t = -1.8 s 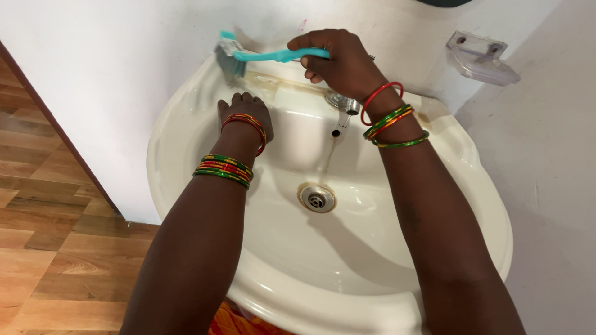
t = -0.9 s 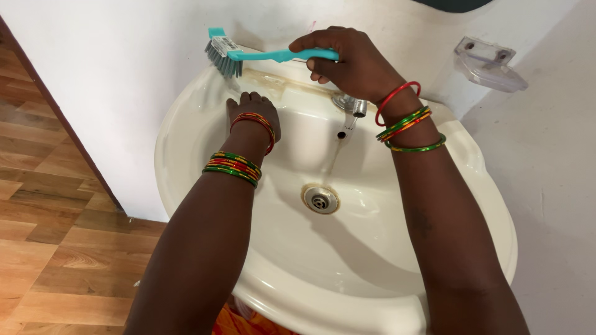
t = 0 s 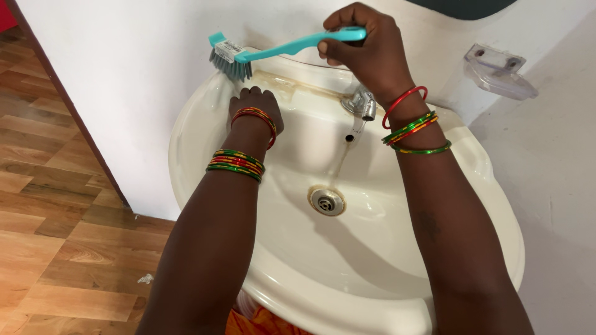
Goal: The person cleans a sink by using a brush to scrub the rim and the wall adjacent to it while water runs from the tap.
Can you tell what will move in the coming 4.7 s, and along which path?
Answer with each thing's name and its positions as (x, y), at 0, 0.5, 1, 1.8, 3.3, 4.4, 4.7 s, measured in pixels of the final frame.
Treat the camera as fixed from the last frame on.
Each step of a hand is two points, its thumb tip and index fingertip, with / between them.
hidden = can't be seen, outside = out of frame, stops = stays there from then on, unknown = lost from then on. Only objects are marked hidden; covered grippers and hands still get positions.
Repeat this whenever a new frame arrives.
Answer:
turquoise scrub brush: (283, 49) (273, 47) (267, 31) (225, 2) (156, 39) (136, 60) (133, 35)
left hand: (268, 123)/(262, 106) (271, 119)/(257, 95) (278, 127)/(266, 107) (286, 128)/(272, 108) (305, 124)/(289, 100) (298, 117)/(284, 101) (297, 116)/(283, 101)
right hand: (321, 44)/(328, 31) (305, 42)/(310, 24) (291, 14)/outside outside (150, 46)/(164, 38) (131, 75)/(149, 64) (121, 47)/(143, 37)

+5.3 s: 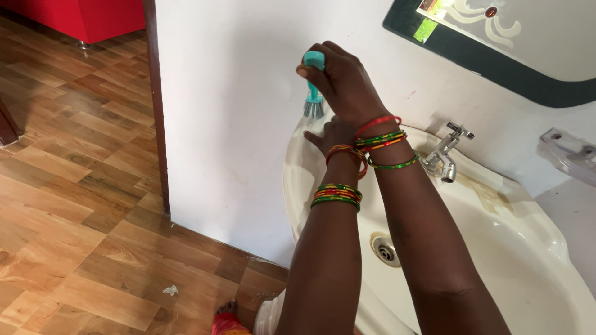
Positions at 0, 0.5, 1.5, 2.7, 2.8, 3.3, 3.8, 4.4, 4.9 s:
turquoise scrub brush: (314, 86) (308, 86) (287, 99) (305, 98) (302, 96) (288, 118) (310, 127) (338, 159) (350, 157)
left hand: (358, 134)/(350, 127) (359, 115)/(337, 104) (361, 123)/(337, 105) (366, 121)/(342, 106) (365, 124)/(340, 106) (354, 127)/(341, 102) (358, 131)/(340, 108) (363, 155)/(347, 130) (342, 185)/(328, 160)
right hand: (299, 66)/(309, 70) (298, 61)/(308, 71) (269, 104)/(280, 99) (292, 84)/(301, 84) (293, 82)/(304, 85) (276, 121)/(281, 112) (312, 139)/(307, 120) (344, 180)/(334, 149) (360, 174)/(351, 152)

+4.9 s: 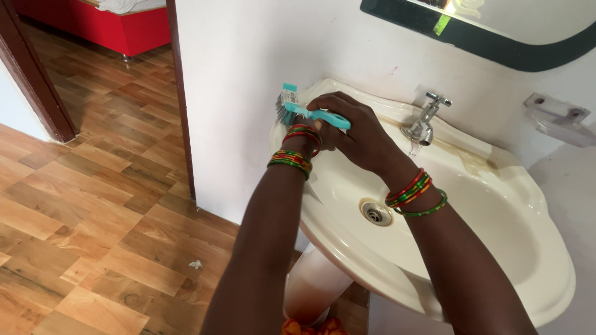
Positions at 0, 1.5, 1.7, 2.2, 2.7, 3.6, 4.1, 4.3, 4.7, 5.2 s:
turquoise scrub brush: (309, 114) (330, 117) (329, 116) (327, 122) (323, 128) (298, 118) (265, 87) (244, 86) (229, 101) (233, 112)
left hand: (328, 155)/(317, 136) (284, 113)/(289, 112) (272, 108)/(276, 98) (267, 96)/(277, 98) (266, 131)/(274, 127) (259, 89)/(274, 96) (254, 92)/(269, 98) (246, 94)/(274, 107) (238, 96)/(261, 96) (232, 98)/(261, 97)
right hand: (316, 126)/(311, 110) (341, 121)/(331, 115) (341, 120)/(330, 114) (332, 125)/(330, 119) (325, 131)/(324, 125) (302, 129)/(294, 111) (265, 89)/(262, 86) (245, 95)/(252, 96) (230, 106)/(240, 105) (233, 117)/(238, 114)

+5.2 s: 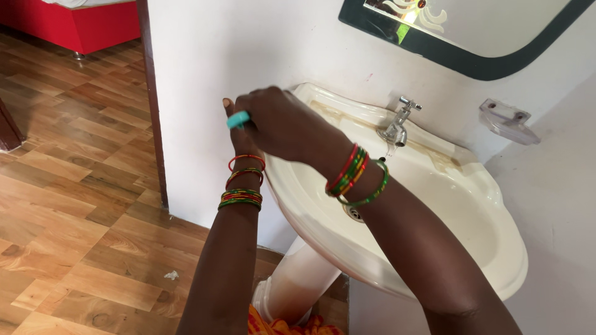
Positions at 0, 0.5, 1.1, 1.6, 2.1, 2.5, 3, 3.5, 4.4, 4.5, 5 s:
turquoise scrub brush: (240, 119) (292, 170) (328, 213) (332, 213) (345, 206) (370, 226) (426, 256) (461, 273) (526, 327) (537, 334) outside
left hand: (223, 103)/(251, 101) (238, 100)/(266, 100) (265, 111)/(289, 116) (298, 146)/(304, 149) (302, 146)/(304, 153) (287, 131)/(305, 155) (312, 156)/(303, 171) (312, 167)/(302, 170) (370, 251)/(360, 237) (379, 266)/(368, 248) (396, 286)/(389, 261)
right hand: (241, 125)/(245, 122) (308, 198)/(288, 171) (360, 262)/(334, 226) (370, 262)/(351, 226) (361, 249)/(372, 215) (396, 250)/(395, 233) (469, 282)/(463, 264) (514, 302)/(505, 283) outside outside outside

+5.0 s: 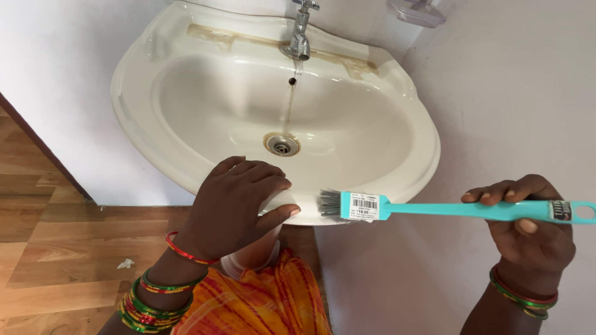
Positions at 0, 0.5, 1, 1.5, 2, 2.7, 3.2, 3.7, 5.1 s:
turquoise scrub brush: (452, 209) (460, 195) (471, 189) (481, 186) (490, 182) (510, 173) (516, 172) (520, 162) (480, 113)
left hand: (293, 209)/(284, 186) (298, 205)/(288, 184) (303, 205)/(292, 182) (305, 203)/(295, 181) (321, 203)/(308, 185) (330, 200)/(319, 183) (329, 200)/(318, 184) (329, 200)/(316, 184) (362, 218)/(368, 188)
right hand: (524, 220)/(510, 208) (525, 198)/(521, 179) (540, 192)/(537, 174) (544, 191)/(542, 174) (548, 190)/(555, 173) (556, 189)/(577, 178) (558, 183)/(581, 179) (550, 167)/(577, 165) (488, 107)/(505, 103)

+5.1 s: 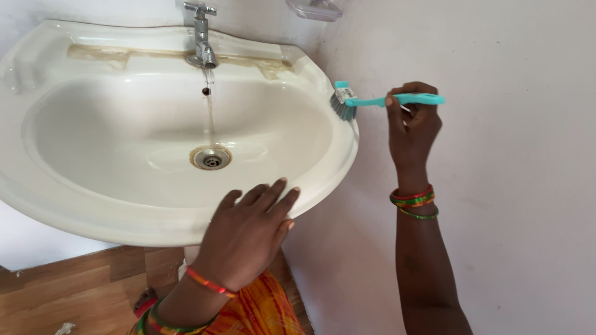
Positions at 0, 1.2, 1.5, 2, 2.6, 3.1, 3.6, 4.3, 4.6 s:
turquoise scrub brush: (385, 101) (384, 101) (365, 96) (341, 79) (317, 65) (321, 65) (321, 64) (326, 57) (323, 57)
left hand: (289, 223)/(291, 192) (344, 201)/(345, 170) (351, 187)/(351, 160) (355, 178)/(353, 154) (356, 176)/(353, 150) (351, 172)/(356, 158) (333, 131)/(334, 113) (322, 115)/(318, 92) (319, 117)/(318, 93)
right hand: (390, 94)/(403, 88) (391, 91)/(399, 89) (370, 93)/(376, 90) (342, 76)/(350, 70) (317, 64)/(323, 57) (325, 67)/(331, 60) (325, 68)/(331, 61) (330, 63)/(336, 54) (323, 62)/(329, 52)

